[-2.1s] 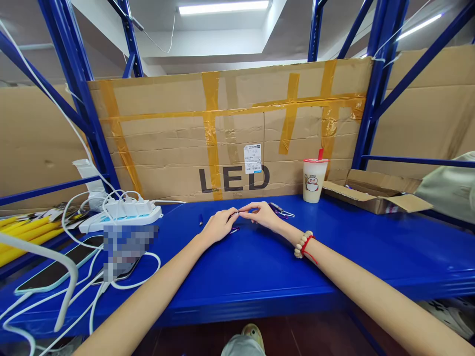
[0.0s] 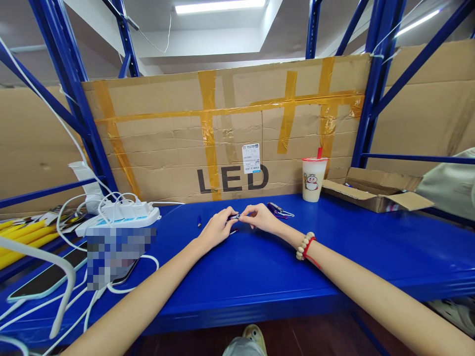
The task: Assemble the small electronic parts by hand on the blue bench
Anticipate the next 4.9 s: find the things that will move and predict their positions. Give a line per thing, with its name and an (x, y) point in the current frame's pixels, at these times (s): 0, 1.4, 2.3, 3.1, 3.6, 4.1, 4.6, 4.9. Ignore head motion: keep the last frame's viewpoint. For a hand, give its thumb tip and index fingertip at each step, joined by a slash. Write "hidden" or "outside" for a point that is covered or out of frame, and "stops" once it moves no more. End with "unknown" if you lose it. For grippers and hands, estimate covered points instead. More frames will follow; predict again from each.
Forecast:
small metal cap piece: (239, 218) (241, 208) (241, 208) (242, 209) (241, 209) stops
right hand: (238, 218)/(241, 221) (241, 208)/(240, 211) (240, 207)/(240, 211) (242, 208)/(240, 211) (241, 208)/(239, 210) (241, 210)/(240, 211) (240, 211)/(242, 213) (239, 214)/(244, 215)

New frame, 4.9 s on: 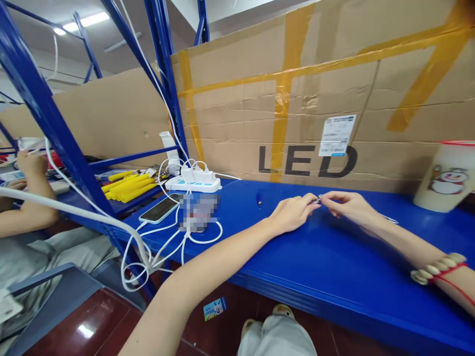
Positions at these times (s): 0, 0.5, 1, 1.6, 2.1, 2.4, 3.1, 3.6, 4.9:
small dark blue component body: (316, 201) (316, 207) (311, 204) (301, 199) (292, 195) (291, 195) (290, 194) (290, 195) hidden
small metal cap piece: (320, 200) (320, 207) (314, 203) (321, 219) (328, 262) (322, 250) (311, 229) (305, 217) hidden
left hand: (319, 206)/(321, 206) (315, 211)/(321, 209) (313, 207)/(317, 207) (308, 200)/(318, 201) (301, 190)/(304, 192) stops
right hand: (318, 200)/(319, 203) (314, 210)/(322, 215) (311, 201)/(326, 215) (301, 208)/(305, 217) (310, 205)/(306, 211) (336, 264)/(309, 248) (308, 235)/(300, 230) (315, 221)/(302, 219) (311, 218)/(314, 215)

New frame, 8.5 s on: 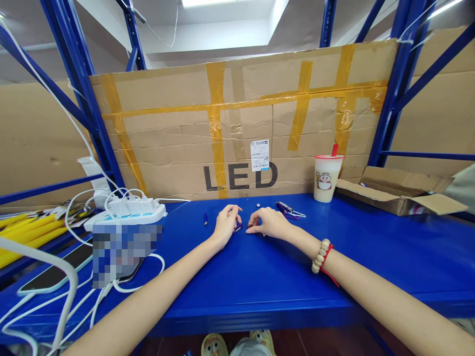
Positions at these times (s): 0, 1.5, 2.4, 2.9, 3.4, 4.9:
small dark blue component body: hidden hidden hidden (238, 212) (241, 214) (250, 218)
small metal cap piece: (249, 228) (249, 229) (248, 228) (251, 200) (251, 199) (256, 216)
left hand: (239, 205)/(242, 210) (240, 205)/(242, 211) (240, 205)/(243, 211) (248, 209)/(249, 210) (250, 210)/(253, 212) (252, 219)/(258, 221)
right hand: (246, 231)/(250, 229) (248, 231)/(250, 231) (248, 229)/(251, 229) (252, 200)/(251, 203) (253, 198)/(252, 201) (253, 217)/(257, 218)

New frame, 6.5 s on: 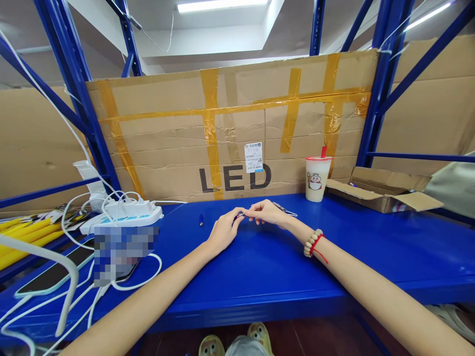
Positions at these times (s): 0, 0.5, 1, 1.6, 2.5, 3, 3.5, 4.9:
right hand: (243, 212)/(248, 220) (243, 206)/(243, 207) (244, 211)/(245, 209) (243, 214)/(244, 214) (242, 210)/(242, 212) (242, 211)/(245, 213) (246, 217)/(251, 221) (243, 215)/(245, 214)

